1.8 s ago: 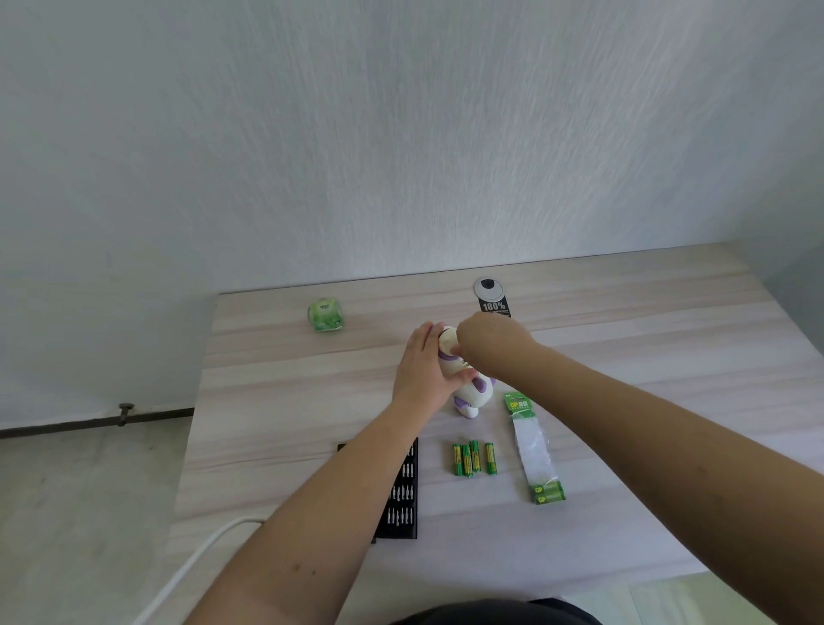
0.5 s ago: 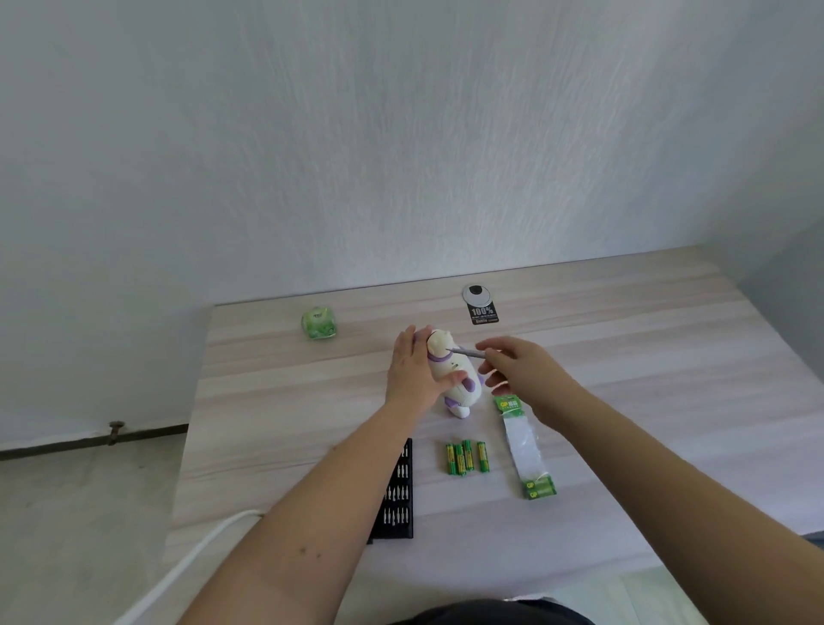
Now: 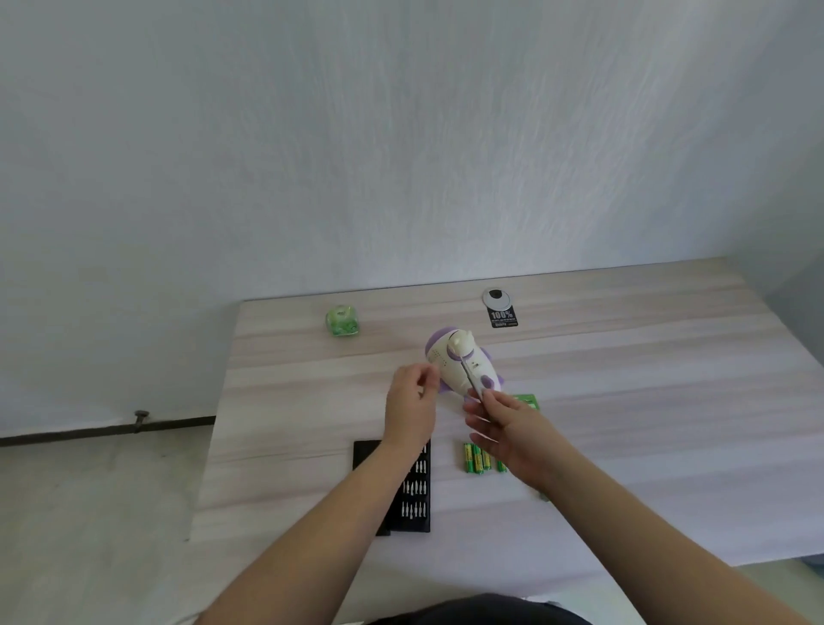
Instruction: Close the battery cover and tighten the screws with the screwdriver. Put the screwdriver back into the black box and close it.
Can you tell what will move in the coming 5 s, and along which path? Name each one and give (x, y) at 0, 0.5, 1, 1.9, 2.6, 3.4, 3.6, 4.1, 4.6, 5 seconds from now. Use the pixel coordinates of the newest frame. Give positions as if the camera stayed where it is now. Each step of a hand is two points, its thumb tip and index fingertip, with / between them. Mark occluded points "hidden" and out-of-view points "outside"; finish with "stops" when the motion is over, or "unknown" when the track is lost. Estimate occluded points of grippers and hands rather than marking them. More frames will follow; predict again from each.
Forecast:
slim silver screwdriver: (471, 383) (417, 408) (407, 444) (396, 483) (401, 466) (402, 464) (403, 464) (407, 465) (409, 480) (409, 480)
small screwdriver bit: (460, 357) (399, 387) (411, 412) (427, 444) (427, 453) (423, 452) (425, 453) (426, 463) (427, 466) hidden
black screwdriver case sleeve: (368, 464) (368, 464) (368, 464) (368, 464) (368, 464) (368, 464) (368, 464) (361, 470) (362, 477) (363, 481)
left hand: (434, 370)/(437, 374) (408, 395)/(406, 395) (417, 420)/(417, 415) (396, 470)/(391, 462) (403, 463)/(394, 463) (401, 463)/(395, 461) (402, 461)/(396, 460) (411, 463)/(403, 428) (428, 503)/(398, 433) (428, 502)/(396, 433)
right hand: (481, 393)/(466, 393) (432, 403)/(424, 403) (411, 404)/(411, 407) (429, 443)/(427, 447) (427, 453)/(428, 455) (426, 448)/(427, 449) (430, 448)/(429, 447) (434, 469)/(426, 462) (432, 464)/(429, 461) (429, 458)/(428, 457)

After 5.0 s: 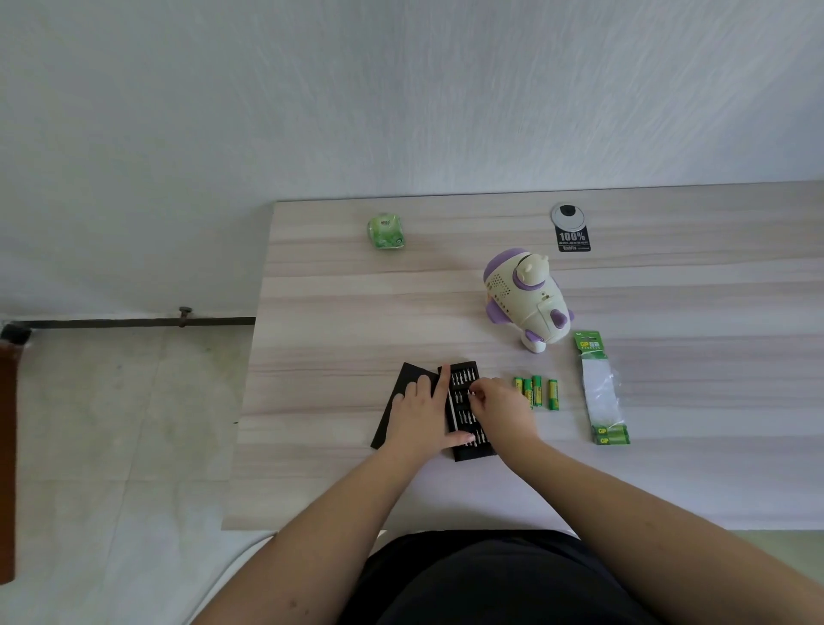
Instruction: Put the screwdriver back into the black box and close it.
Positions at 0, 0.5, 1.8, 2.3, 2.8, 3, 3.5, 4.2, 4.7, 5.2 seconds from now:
left hand: (472, 432)/(441, 361) (471, 432)/(442, 360) (462, 428)/(441, 360) (463, 429)/(442, 360) (465, 430)/(442, 359) (469, 432)/(443, 360) (472, 434)/(445, 360) (470, 435)/(445, 360) (467, 436)/(446, 360) (433, 408)/(421, 374)
right hand: (475, 390)/(474, 387) (468, 397)/(470, 400) (458, 437)/(470, 391) (454, 439)/(467, 391) (467, 437)/(470, 388) (483, 456)/(473, 410) (488, 443)/(474, 406) (483, 432)/(469, 397) (495, 425)/(490, 403) (497, 410)/(495, 384)

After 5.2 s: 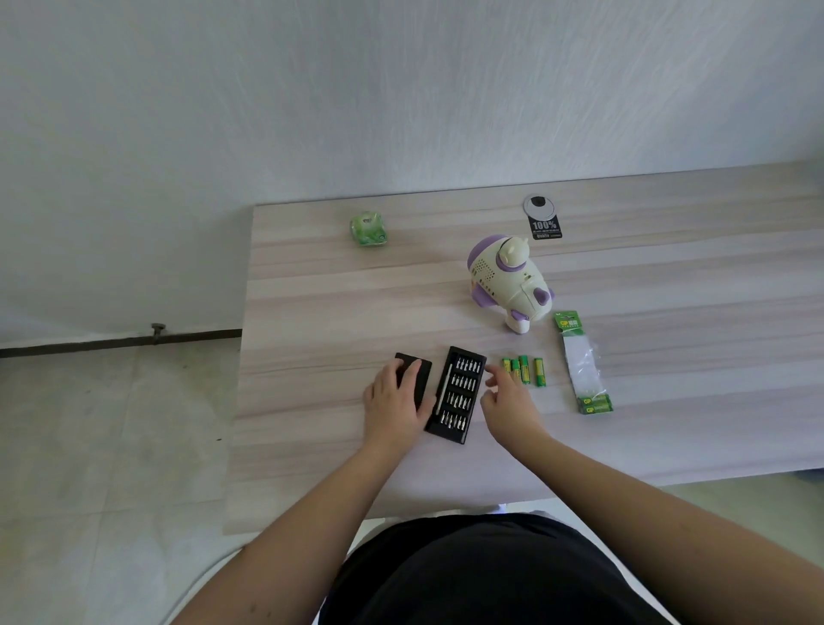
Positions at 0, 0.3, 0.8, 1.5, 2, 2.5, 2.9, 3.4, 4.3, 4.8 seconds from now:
slim silver screwdriver: (443, 388) (446, 389) (448, 390) (444, 375) (447, 383) (459, 335) (502, 219) (508, 200) (500, 215) (498, 216)
black screwdriver bit tray: (456, 394) (460, 391) (463, 391) (449, 395) (460, 390) (465, 352) (507, 245) (513, 228) (508, 240) (501, 246)
black screwdriver case sleeve: (404, 392) (404, 393) (404, 390) (402, 382) (400, 385) (395, 374) (378, 322) (397, 301) (396, 302) (413, 294)
left hand: (428, 394)/(413, 363) (437, 387)/(415, 353) (449, 390)/(419, 352) (429, 380)/(421, 346) (417, 405)/(389, 348) (408, 394)/(395, 358) (388, 349)/(373, 285) (399, 334)/(385, 256) (402, 335)/(394, 257) (419, 324)/(408, 242)
right hand: (489, 389)/(485, 366) (476, 374)/(469, 343) (482, 379)/(464, 334) (463, 355)/(470, 351) (485, 357)/(480, 352) (505, 322)/(493, 314) (574, 214)/(557, 199) (588, 191)/(567, 173) (572, 207)/(550, 188) (566, 216)/(540, 193)

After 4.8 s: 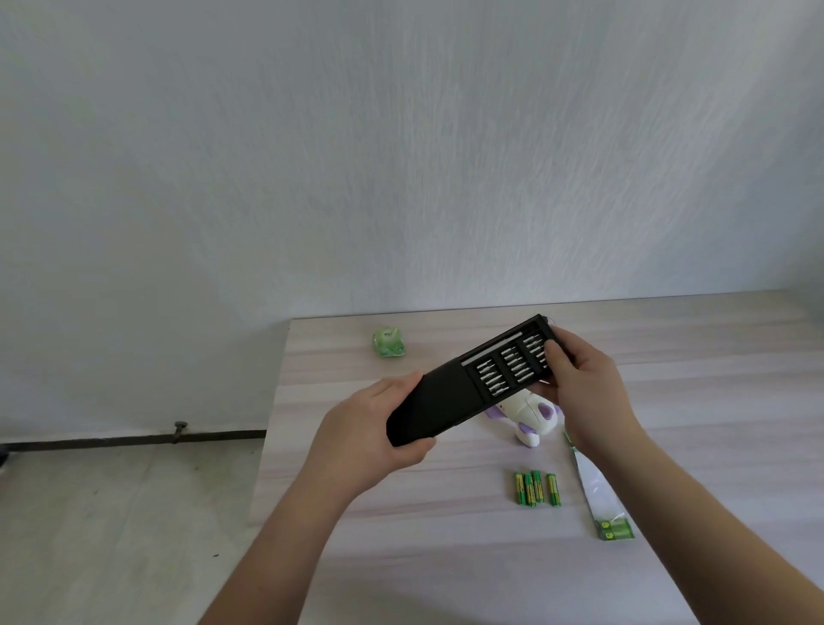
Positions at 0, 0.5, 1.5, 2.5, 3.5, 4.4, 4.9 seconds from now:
slim silver screwdriver: (493, 348) (493, 352) (501, 357) (491, 365) (477, 380) (485, 406) (490, 416)
black screwdriver bit tray: (501, 367) (501, 371) (510, 376) (500, 383) (484, 398) (490, 428) (493, 436)
black screwdriver case sleeve: (425, 408) (425, 412) (420, 423) (417, 423) (433, 419) (423, 434) (428, 442)
left hand: (430, 436)/(422, 363) (430, 440)/(422, 369) (420, 453)/(414, 380) (419, 448)/(416, 378) (435, 447)/(434, 378) (347, 384)/(395, 394) (368, 398)/(401, 408)
right hand: (553, 345)/(529, 327) (553, 352)/(533, 332) (561, 354)/(540, 339) (551, 363)/(526, 352) (523, 386)/(501, 371) (533, 381)/(506, 398) (545, 389)/(502, 407)

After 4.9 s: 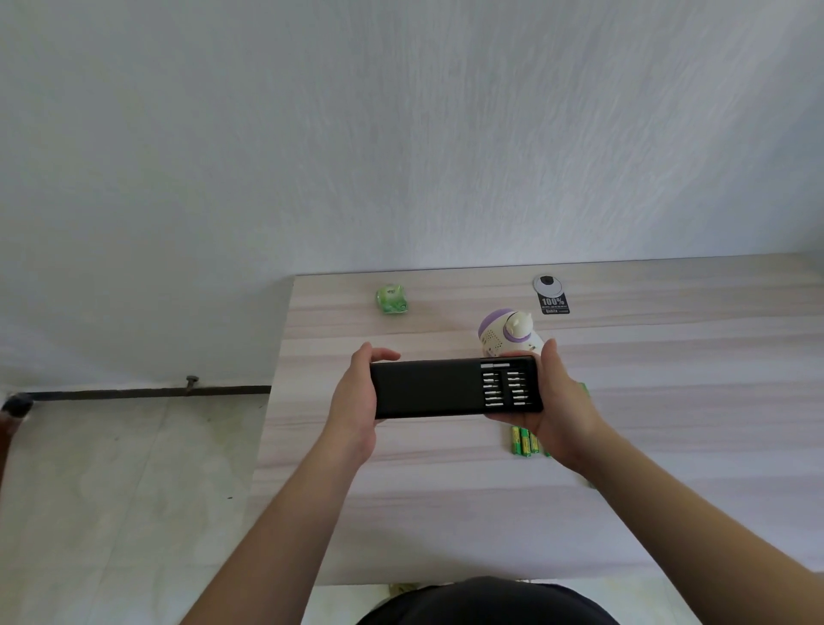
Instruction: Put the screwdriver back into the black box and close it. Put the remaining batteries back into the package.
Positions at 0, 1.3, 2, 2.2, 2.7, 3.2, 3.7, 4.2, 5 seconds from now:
black screwdriver case sleeve: (426, 389) (440, 382) (428, 434) (430, 436) (448, 434) (462, 425) stops
green and clear battery package: (587, 430) (587, 430) (587, 430) (587, 430) (587, 430) (591, 429) (616, 399) (585, 352) (556, 350)
left hand: (368, 346)/(400, 357) (427, 392)/(421, 379) (421, 438)/(423, 437) (428, 440)/(426, 440) (439, 439)/(425, 439) (450, 437)/(438, 439) (548, 424)/(547, 428) (586, 381)/(597, 374) (537, 352)/(555, 346)
right hand: (544, 340)/(500, 358) (474, 369)/(477, 357) (489, 427)/(489, 429) (510, 444)/(503, 445) (593, 438)/(621, 429) (589, 462)/(609, 446) (609, 440)/(623, 422) (597, 403)/(612, 374) (583, 386)/(558, 370)

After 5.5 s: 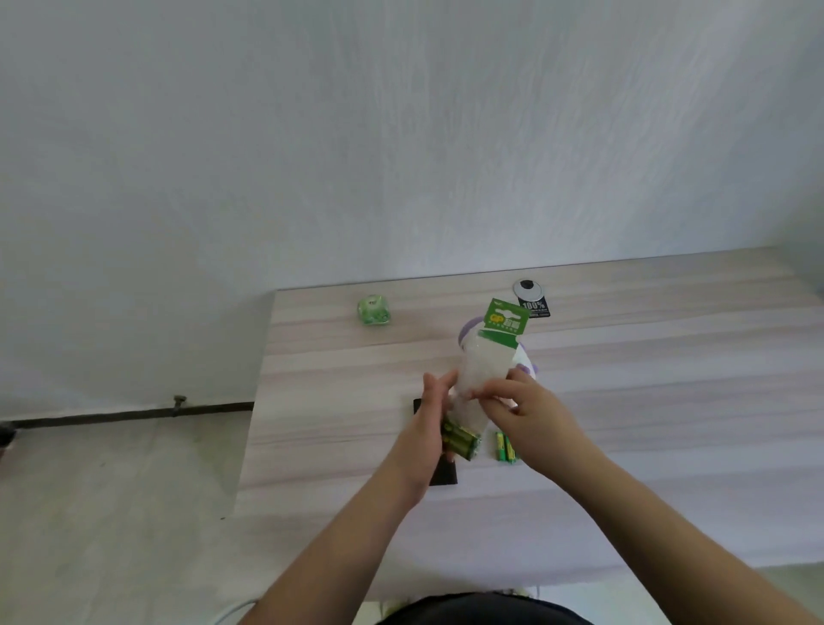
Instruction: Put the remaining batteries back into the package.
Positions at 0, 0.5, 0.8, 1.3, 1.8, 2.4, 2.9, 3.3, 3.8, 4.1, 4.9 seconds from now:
green and clear battery package: (484, 378) (478, 365) (485, 366) (515, 382) (523, 382) (521, 391) (512, 400) (510, 405) (507, 402) (507, 403) (519, 401)
left hand: (433, 371)/(477, 364) (458, 382)/(467, 364) (456, 365)/(476, 356) (493, 386)/(502, 368) (503, 393)/(518, 372) (503, 409)/(513, 380) (489, 415)/(496, 388) (488, 421)/(489, 394) (483, 419)/(485, 393) (486, 422)/(485, 395) (494, 409)/(500, 389)
right hand: (479, 393)/(460, 399) (477, 385)/(446, 393) (472, 424)/(467, 415) (498, 436)/(498, 431) (505, 437)/(499, 428) (493, 447)/(498, 435) (484, 453)/(487, 439) (480, 460)/(491, 450) (477, 459)/(476, 439) (479, 461)/(493, 454) (502, 456)/(507, 441)

